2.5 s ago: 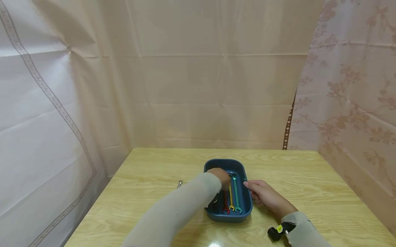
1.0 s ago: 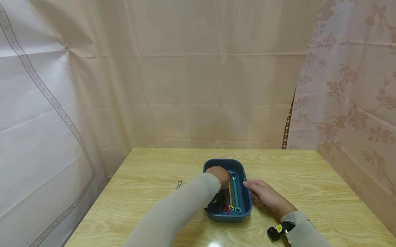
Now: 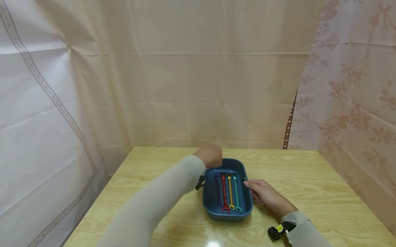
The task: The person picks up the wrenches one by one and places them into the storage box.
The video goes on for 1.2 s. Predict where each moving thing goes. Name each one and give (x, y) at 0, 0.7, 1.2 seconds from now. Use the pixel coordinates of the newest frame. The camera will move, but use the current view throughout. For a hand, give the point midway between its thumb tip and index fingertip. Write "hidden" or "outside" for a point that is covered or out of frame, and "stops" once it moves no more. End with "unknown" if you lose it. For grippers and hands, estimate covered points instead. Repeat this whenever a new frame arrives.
left hand: (215, 164) (201, 169) (184, 176)

